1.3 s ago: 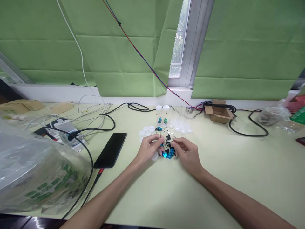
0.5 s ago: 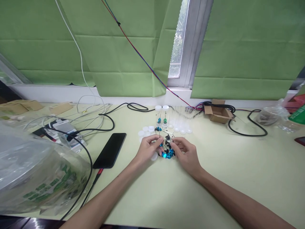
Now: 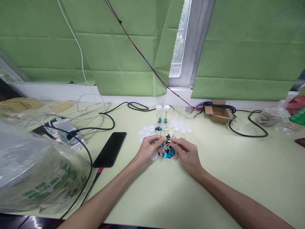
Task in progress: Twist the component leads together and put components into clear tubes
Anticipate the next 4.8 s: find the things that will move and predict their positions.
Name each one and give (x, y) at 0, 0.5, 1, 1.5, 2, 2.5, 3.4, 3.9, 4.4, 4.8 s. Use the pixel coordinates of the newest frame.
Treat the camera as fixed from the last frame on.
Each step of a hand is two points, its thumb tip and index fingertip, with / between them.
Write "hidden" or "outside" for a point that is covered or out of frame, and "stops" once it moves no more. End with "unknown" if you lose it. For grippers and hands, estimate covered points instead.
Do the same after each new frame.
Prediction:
left hand: (167, 138)/(166, 143) (169, 140)/(167, 145) (170, 140)/(168, 145) (168, 138)/(166, 143) (168, 138)/(166, 143) (169, 140)/(168, 140) (168, 138)/(168, 145) (168, 139)/(168, 150) (167, 139)/(166, 151) (167, 137)/(166, 146)
right hand: (173, 144)/(170, 140) (174, 143)/(172, 149) (174, 142)/(173, 147) (174, 143)/(170, 140) (174, 143)/(172, 146) (175, 142)/(173, 147) (174, 142)/(173, 144) (174, 141)/(173, 143) (174, 140)/(173, 147) (175, 141)/(172, 143)

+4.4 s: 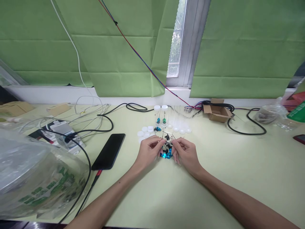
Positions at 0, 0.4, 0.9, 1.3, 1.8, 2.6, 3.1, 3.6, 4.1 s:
right hand: (173, 141)/(172, 148) (173, 141)/(170, 143) (173, 141)/(174, 150) (171, 142)/(172, 149) (171, 143)/(171, 141) (171, 143)/(174, 152) (171, 144)/(168, 142) (171, 144)/(172, 149) (172, 140)/(174, 148)

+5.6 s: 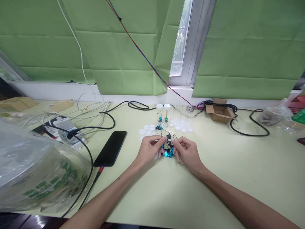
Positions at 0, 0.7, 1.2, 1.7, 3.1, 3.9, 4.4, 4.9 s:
left hand: (168, 137)/(167, 145) (166, 134)/(169, 138) (170, 139)/(170, 143) (170, 140)/(170, 142) (165, 136)/(165, 140) (162, 133)/(162, 138) (162, 134)/(162, 139) (164, 135)/(163, 141)
right hand: (174, 141)/(176, 149) (175, 140)/(178, 149) (175, 139)/(177, 149) (175, 139)/(178, 150) (176, 139)/(177, 143) (177, 140)/(177, 141) (168, 151)/(166, 149) (169, 151)/(163, 147)

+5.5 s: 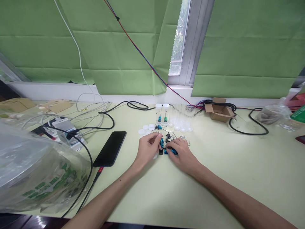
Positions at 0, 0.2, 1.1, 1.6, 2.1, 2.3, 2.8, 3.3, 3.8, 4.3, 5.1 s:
blue component with wire leads: (165, 152) (165, 152) (164, 151) (166, 152) (166, 151) (166, 151) (167, 150) (170, 147) (177, 141) (173, 139) (169, 140)
left hand: (163, 135)/(163, 141) (163, 135)/(164, 141) (164, 135)/(164, 140) (164, 135)/(164, 141) (164, 134)/(163, 141) (163, 134)/(163, 140) (163, 134)/(164, 140) (163, 135)/(164, 141) (162, 131)/(163, 136) (162, 133)/(163, 133) (166, 137)/(166, 135)
right hand: (168, 149)/(166, 150) (168, 151)/(166, 150) (168, 151)/(168, 150) (169, 150)/(168, 151) (167, 150)/(162, 148) (167, 150)/(163, 150) (169, 147)/(167, 151) (172, 143)/(171, 146) (179, 136)/(178, 139) (174, 139)/(175, 138) (173, 143)/(169, 139)

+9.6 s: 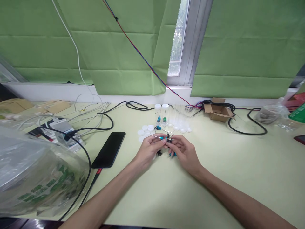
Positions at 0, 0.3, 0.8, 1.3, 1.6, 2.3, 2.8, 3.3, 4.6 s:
right hand: (170, 144)/(170, 140) (171, 144)/(171, 141) (172, 143)/(170, 142) (171, 145)/(172, 140) (171, 144)/(171, 141) (171, 144)/(171, 139) (171, 143)/(171, 141) (172, 141)/(171, 144) (176, 140)/(173, 138)

